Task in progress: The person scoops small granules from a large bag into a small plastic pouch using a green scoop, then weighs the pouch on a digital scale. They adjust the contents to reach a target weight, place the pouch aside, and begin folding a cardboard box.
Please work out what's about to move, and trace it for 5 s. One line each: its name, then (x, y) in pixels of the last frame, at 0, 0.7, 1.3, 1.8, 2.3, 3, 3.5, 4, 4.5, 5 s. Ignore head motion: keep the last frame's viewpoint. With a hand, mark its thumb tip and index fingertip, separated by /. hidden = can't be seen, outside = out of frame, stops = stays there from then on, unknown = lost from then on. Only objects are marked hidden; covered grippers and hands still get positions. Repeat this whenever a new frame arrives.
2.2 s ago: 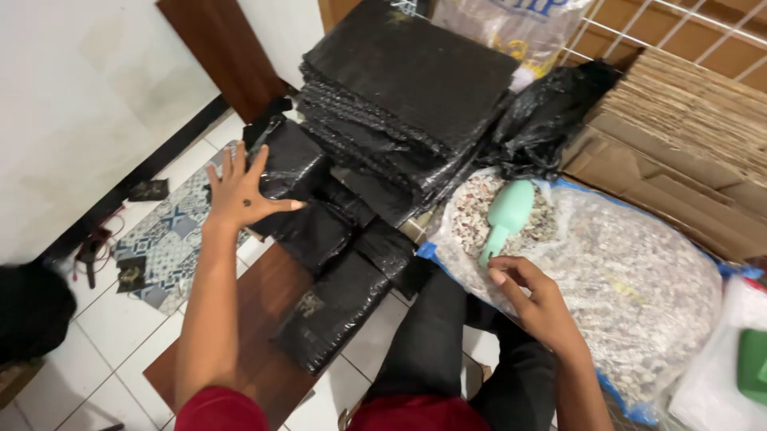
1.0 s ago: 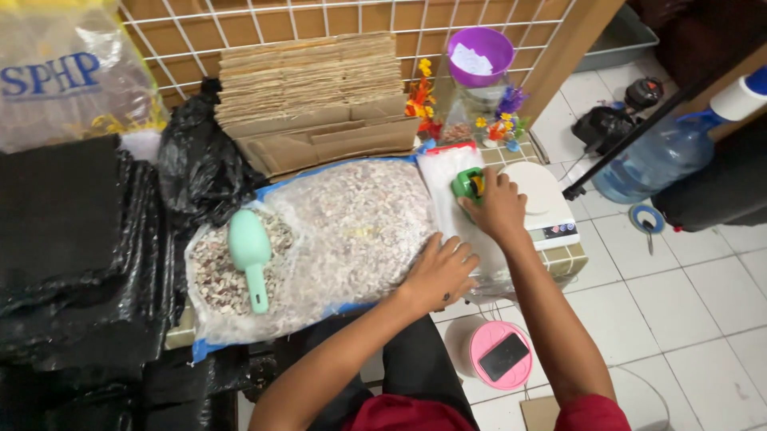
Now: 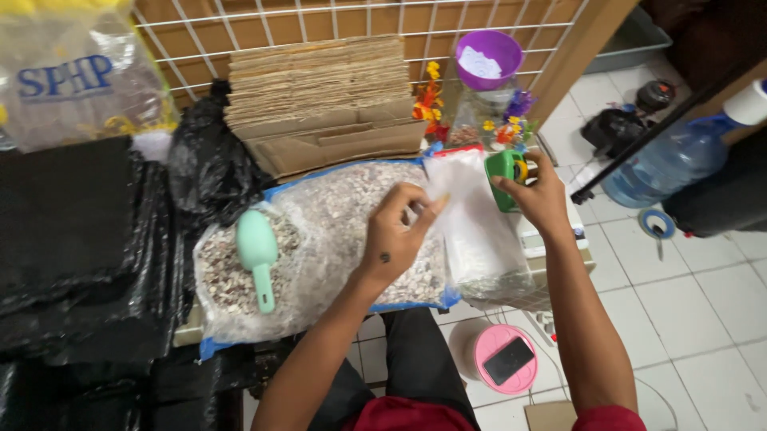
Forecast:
green tape dispenser: (508, 177) (481, 204) stops
small clear plastic pouch: (465, 215) (357, 208) (359, 213) (356, 214) (351, 214) (349, 215) (353, 219) (366, 216) (360, 212) (375, 212)
left hand: (443, 203)/(431, 206) (377, 263)/(378, 261) (363, 262)/(360, 259) (352, 265)/(360, 260) (358, 260)/(355, 260) (361, 273)/(350, 269) (338, 265)/(341, 258) (338, 269)/(337, 259) (331, 246)/(328, 238) (336, 248)/(346, 238)
right hand: (495, 181)/(526, 156) (415, 233)/(415, 197) (379, 256)/(386, 251) (392, 253)/(391, 258) (385, 264)/(389, 260) (391, 263)/(390, 260) (392, 271)/(385, 262) (400, 252)/(398, 244) (392, 255)/(397, 250) (409, 232)/(400, 239)

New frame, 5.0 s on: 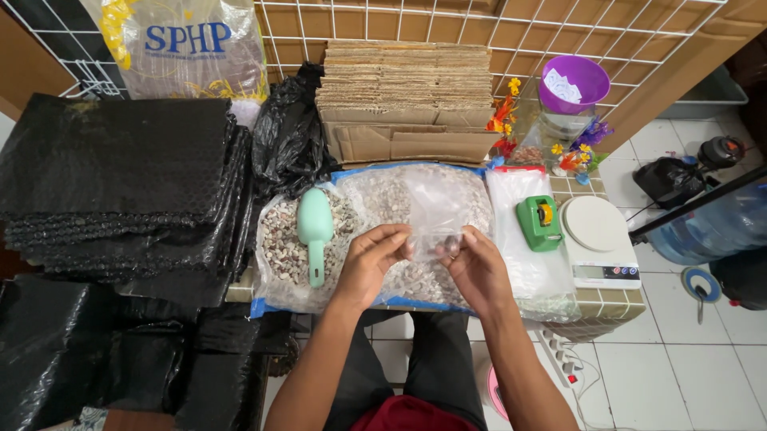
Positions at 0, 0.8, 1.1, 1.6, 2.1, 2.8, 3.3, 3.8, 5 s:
small clear plastic pouch: (436, 210) (423, 198) (433, 201) (424, 183) (421, 181) (423, 194) stops
left hand: (399, 235)/(409, 228) (411, 232)/(404, 226) (411, 232)/(391, 216) (388, 225)/(386, 226) (386, 222)/(392, 210) (396, 227)/(397, 224) (390, 227)/(395, 210) (398, 225)/(392, 228) (393, 223)/(394, 213)
right hand: (470, 234)/(460, 240) (460, 222)/(452, 227) (430, 240)/(454, 223) (452, 234)/(463, 230) (456, 225)/(454, 212) (454, 221)/(468, 210) (457, 227)/(456, 212) (452, 216)/(476, 215) (455, 227)/(453, 214)

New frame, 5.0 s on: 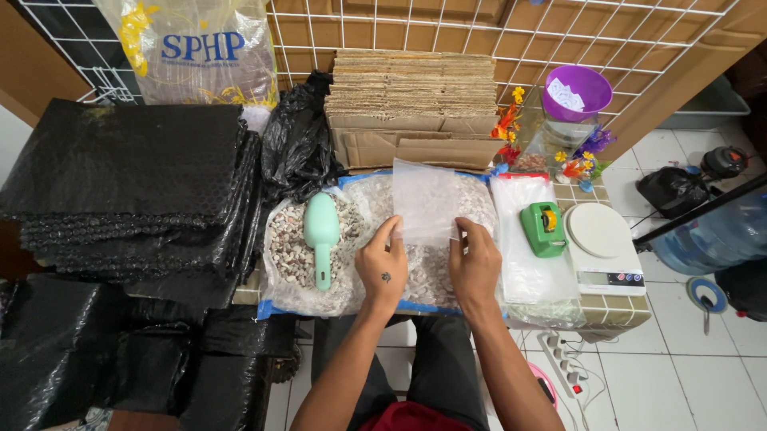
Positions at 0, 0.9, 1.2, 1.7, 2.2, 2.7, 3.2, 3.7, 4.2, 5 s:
left hand: (398, 228)/(400, 218) (390, 229)/(399, 219) (410, 236)/(424, 230) (418, 239)/(429, 236) (397, 229)/(391, 227) (398, 235)/(401, 229) (397, 224)/(391, 226) (394, 233)/(398, 214) (404, 229)/(403, 223) (407, 233)/(406, 218)
right hand: (459, 232)/(458, 220) (448, 234)/(473, 207) (422, 216)/(430, 219) (430, 218)/(435, 202) (418, 249)/(431, 208) (455, 219)/(463, 216) (453, 237)/(462, 228) (456, 236)/(457, 221) (458, 225)/(470, 221) (456, 234)/(456, 216)

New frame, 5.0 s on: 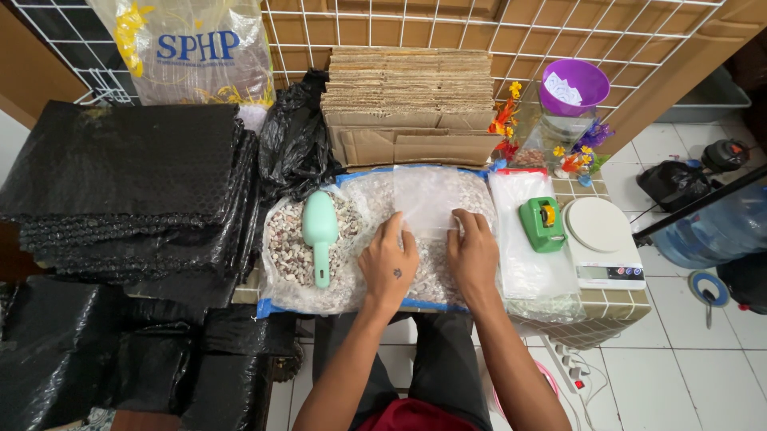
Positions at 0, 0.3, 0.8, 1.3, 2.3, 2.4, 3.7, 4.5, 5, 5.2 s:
small clear plastic pouch: (425, 200) (423, 202) (424, 197) (424, 202) (423, 199) (423, 199) (424, 203) (396, 202) (358, 193) (349, 194)
left hand: (405, 230)/(404, 215) (402, 230)/(400, 226) (394, 224)/(394, 219) (397, 228)/(400, 215) (396, 227)/(401, 218) (394, 230)/(400, 215) (399, 228)/(402, 217) (385, 240)/(395, 229) (338, 229)/(352, 221) (326, 222)/(344, 207)
right hand: (454, 231)/(454, 213) (454, 222)/(461, 215) (450, 228)/(460, 226) (457, 229)/(455, 218) (455, 229)/(456, 220) (457, 230)/(455, 219) (456, 232)/(462, 219) (435, 221)/(413, 200) (399, 212)/(385, 201) (385, 210)/(369, 200)

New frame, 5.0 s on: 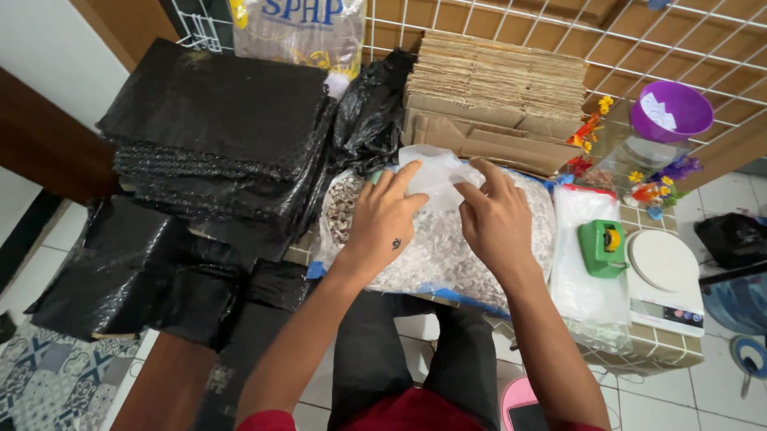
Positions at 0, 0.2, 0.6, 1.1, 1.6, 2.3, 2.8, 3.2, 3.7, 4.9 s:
mint green scoop: (376, 178) (376, 178) (376, 178) (381, 214) (405, 208) (381, 233) (405, 217) (428, 212) (454, 197) (439, 184)
small clear plastic pouch: (434, 176) (426, 175) (397, 174) (395, 179) (380, 162) (384, 165) (378, 160) (376, 155) (381, 172) (388, 180)
left hand: (406, 207)/(422, 202) (398, 197)/(418, 187) (363, 177)/(376, 160) (366, 181)/(377, 162) (354, 172)/(359, 150) (360, 173)/(362, 152) (352, 173)/(355, 153) (352, 165)/(357, 149) (364, 176)/(367, 161) (366, 185)/(373, 163)
right hand: (471, 203)/(459, 189) (458, 198)/(445, 185) (414, 232)/(409, 222) (385, 242)/(370, 234) (420, 197)/(431, 181) (378, 254)/(383, 244) (404, 236)/(409, 215) (449, 231)/(453, 213) (492, 216)/(489, 194) (444, 201)/(448, 179)

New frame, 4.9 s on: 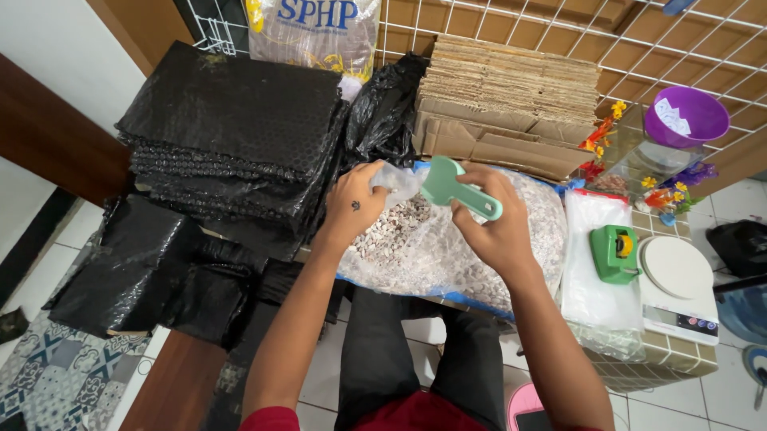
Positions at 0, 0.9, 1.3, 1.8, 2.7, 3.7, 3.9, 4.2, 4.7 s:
mint green scoop: (452, 187) (422, 213) (421, 212) (436, 212) (445, 181) (447, 202) (410, 228) (385, 245) (379, 235)
right hand: (456, 203)/(460, 182) (421, 225)/(423, 205) (427, 219)/(435, 208) (459, 224)/(458, 210) (461, 193)/(470, 173) (449, 218)/(454, 197) (418, 244)/(422, 223) (378, 251)/(393, 236) (374, 253)/(387, 241)

